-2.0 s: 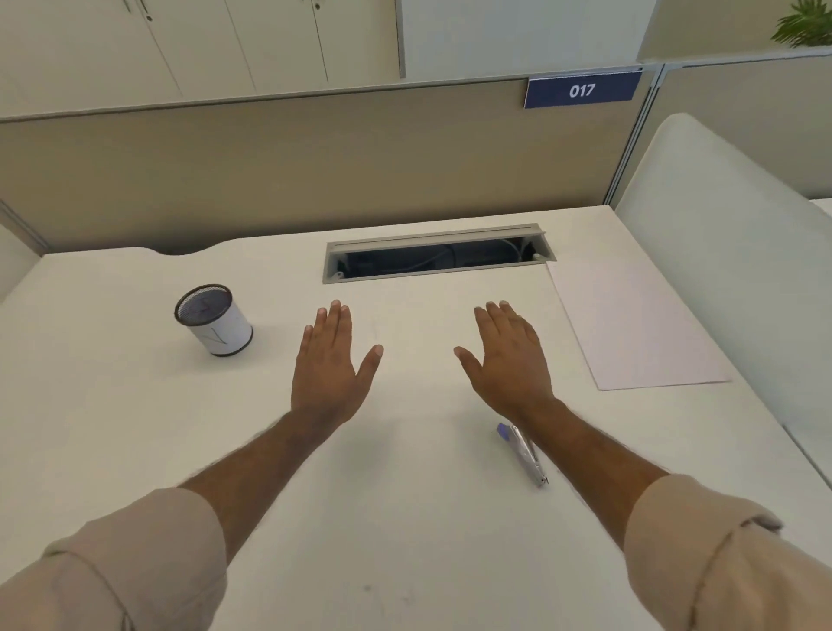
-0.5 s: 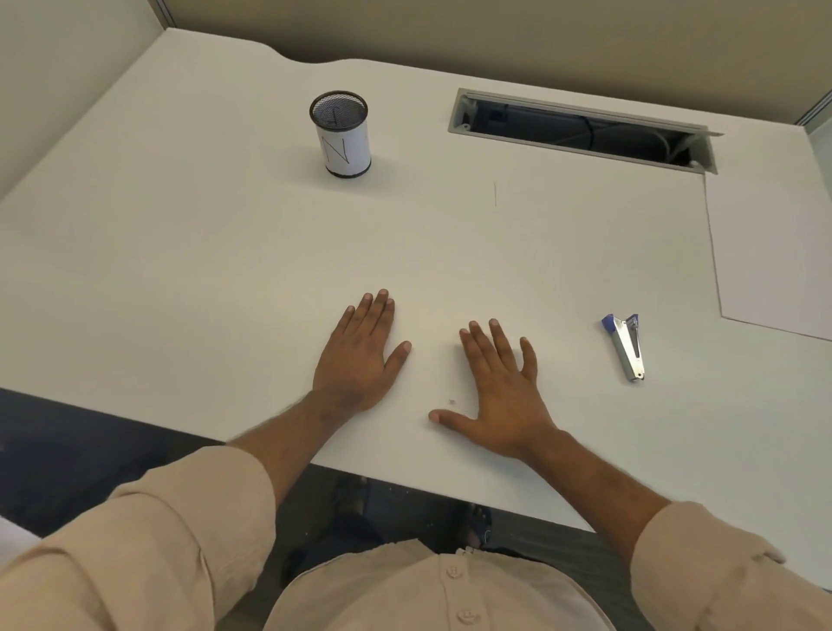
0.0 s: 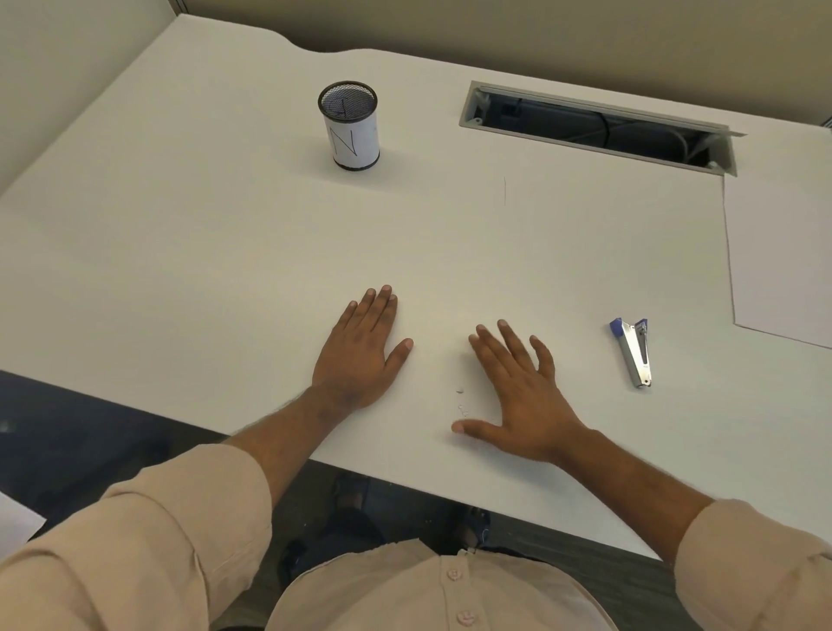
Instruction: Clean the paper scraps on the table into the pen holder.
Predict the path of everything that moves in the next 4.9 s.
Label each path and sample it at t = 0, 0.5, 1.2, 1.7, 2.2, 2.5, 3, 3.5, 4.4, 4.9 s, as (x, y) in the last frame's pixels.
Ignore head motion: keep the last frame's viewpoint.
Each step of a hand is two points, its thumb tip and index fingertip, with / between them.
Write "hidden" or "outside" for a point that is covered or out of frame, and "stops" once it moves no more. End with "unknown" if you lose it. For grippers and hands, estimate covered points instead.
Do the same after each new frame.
clump of small paper scraps: (460, 394) (459, 387) (460, 384) (458, 382) (459, 383) (459, 383) hidden hidden (451, 245) (377, 93)
left hand: (403, 338)/(387, 293) (403, 338)/(387, 293) (404, 338)/(388, 294) (404, 338)/(388, 294) (403, 338)/(389, 294) (402, 337)/(388, 294) (403, 336)/(387, 294) (401, 335)/(389, 291) (408, 261)/(394, 226) (411, 262)/(401, 223)
right hand: (456, 427)/(474, 339) (449, 391)/(478, 306) (470, 417)/(485, 322) (453, 398)/(463, 297) (499, 424)/(491, 327) (463, 396)/(465, 326) (453, 384)/(445, 377) (471, 369)/(454, 371) (455, 247)/(453, 233) (383, 99)/(381, 87)

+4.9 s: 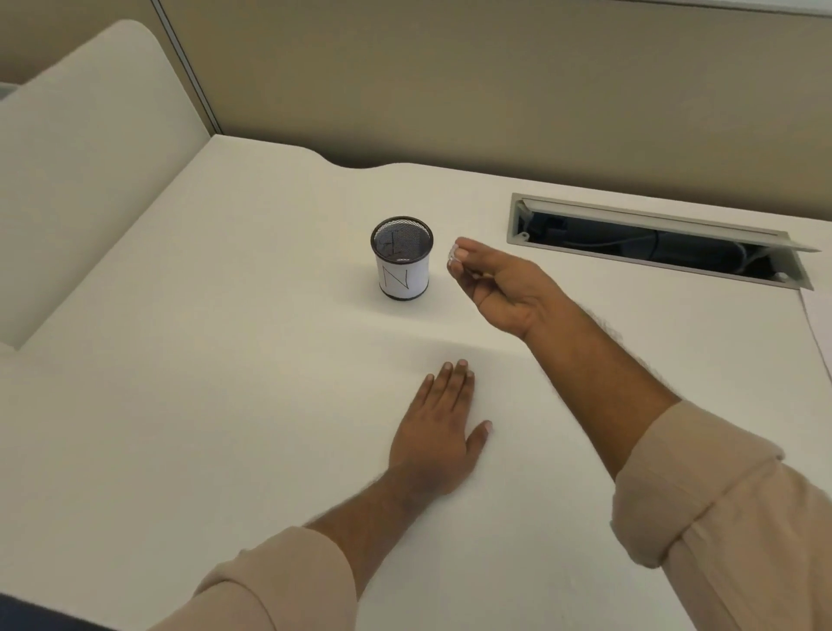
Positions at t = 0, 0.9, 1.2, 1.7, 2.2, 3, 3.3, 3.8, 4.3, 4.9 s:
right hand: (456, 258)/(455, 248) (414, 221)/(394, 224) (420, 228)/(395, 217) (497, 301)/(503, 279) (572, 529)/(559, 521) (555, 599)/(575, 489) outside/(576, 498) (595, 627)/(593, 488) (547, 562)/(563, 435) (577, 547)/(554, 531)

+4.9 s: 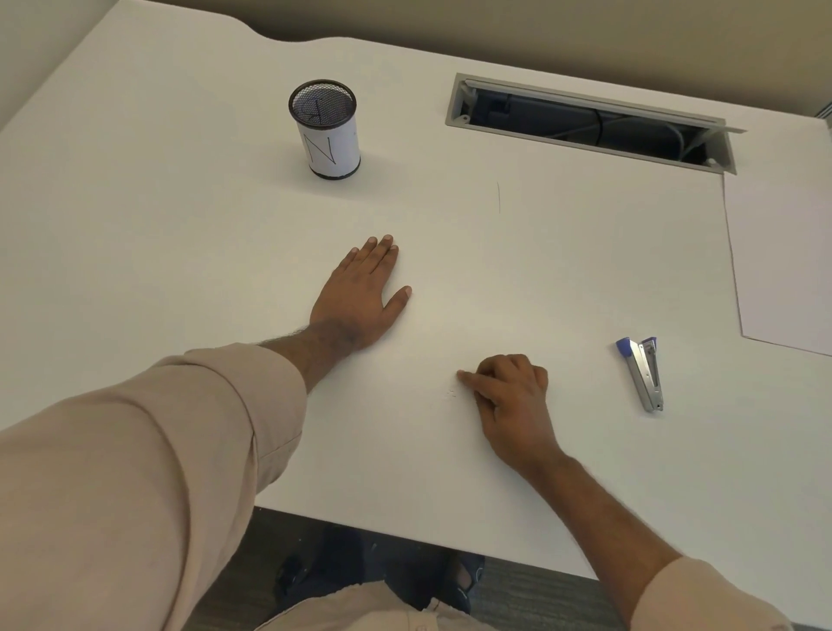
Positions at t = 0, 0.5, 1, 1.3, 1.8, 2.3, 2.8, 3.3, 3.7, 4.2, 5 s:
pinch of tiny paper scraps: (455, 390) hidden hidden hidden hidden hidden hidden hidden (273, 25) hidden hidden
right hand: (477, 387)/(460, 377) (473, 401)/(450, 382) (448, 398)/(455, 376) (453, 393)/(457, 403) (478, 421)/(464, 419) (472, 366)/(466, 379) (463, 288)/(457, 291) (373, 75)/(372, 76) (327, 69)/(321, 76) (331, 85)/(316, 85) (381, 76)/(378, 81)

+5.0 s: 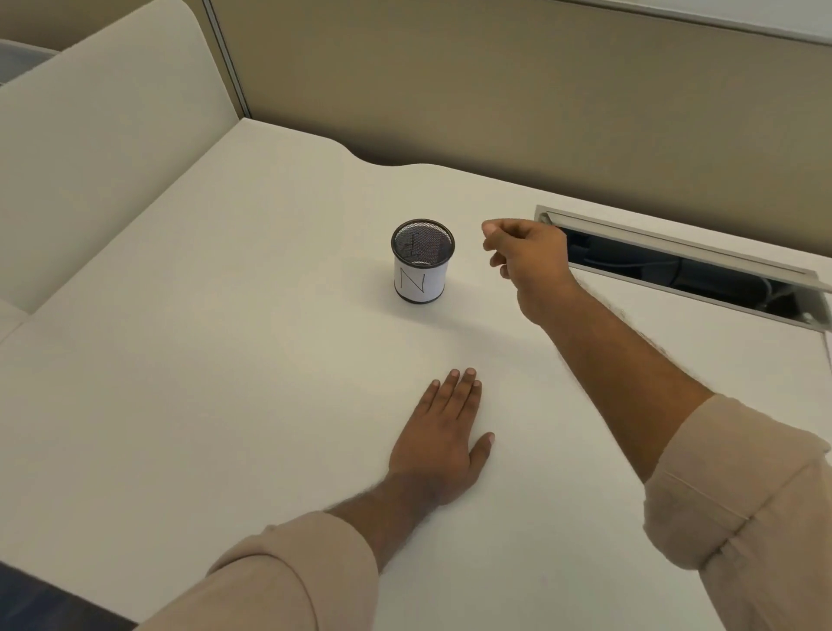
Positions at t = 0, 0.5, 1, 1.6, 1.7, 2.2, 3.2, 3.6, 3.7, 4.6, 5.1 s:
right hand: (493, 237)/(488, 239) (571, 478)/(565, 479) (559, 572)/(549, 574) (558, 570)/(538, 566) (566, 568)/(545, 561) (546, 584)/(542, 568) (580, 623)/(570, 624) (566, 542)/(574, 568) (580, 527)/(584, 552) (513, 312)/(507, 316) (437, 223)/(432, 232)

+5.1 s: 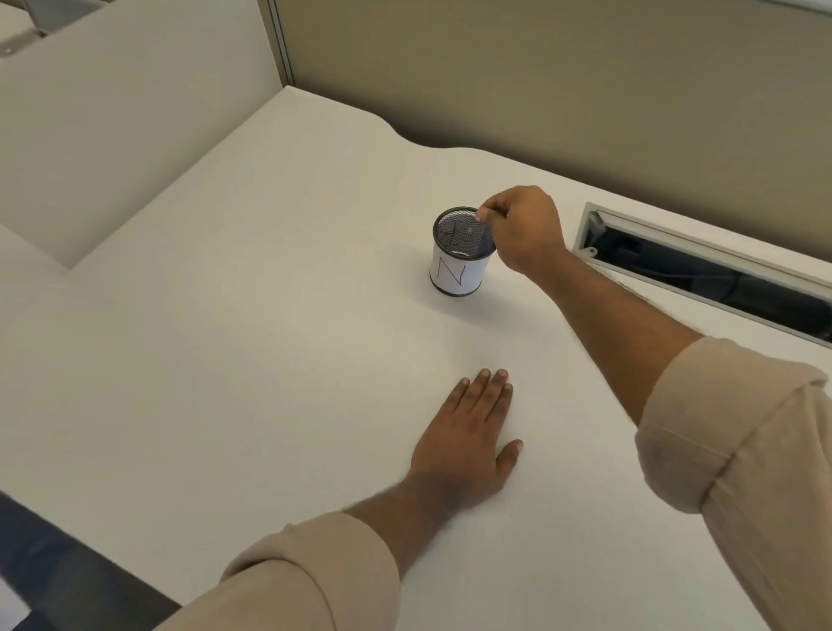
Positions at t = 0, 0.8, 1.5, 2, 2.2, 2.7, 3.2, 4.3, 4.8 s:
right hand: (485, 213)/(479, 223) (463, 215)/(478, 201) (574, 318)/(572, 308) (627, 512)/(612, 489) (631, 484)/(608, 453) (580, 425)/(554, 385) (606, 555)/(580, 528) (619, 583)/(603, 565) (620, 590)/(607, 578)

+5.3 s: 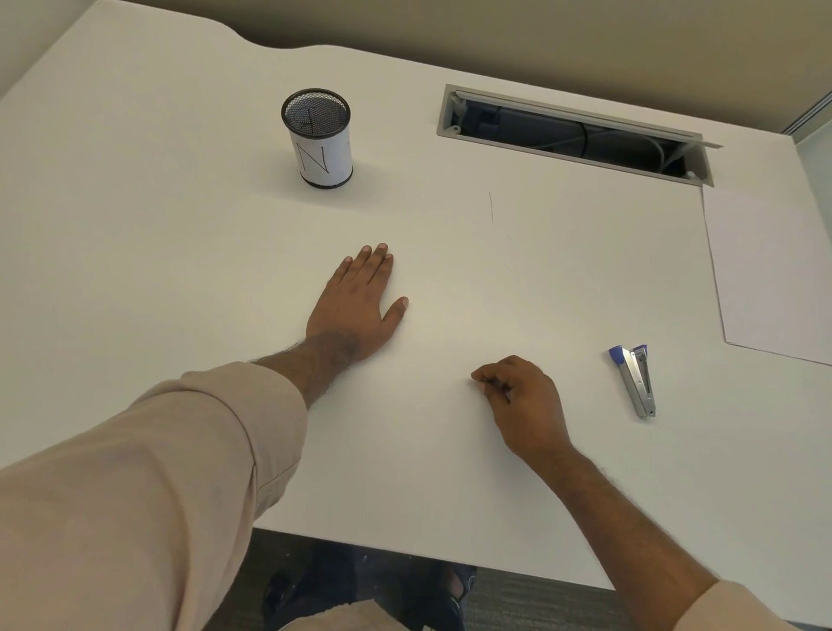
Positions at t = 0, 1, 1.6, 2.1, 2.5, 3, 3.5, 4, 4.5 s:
right hand: (487, 382)/(472, 376) (469, 388)/(466, 385) (478, 399)/(472, 409) (478, 382)/(475, 394) (502, 365)/(496, 376) (455, 284)/(448, 287) (327, 73)/(323, 80) (326, 90)/(306, 90) (325, 78)/(314, 78)

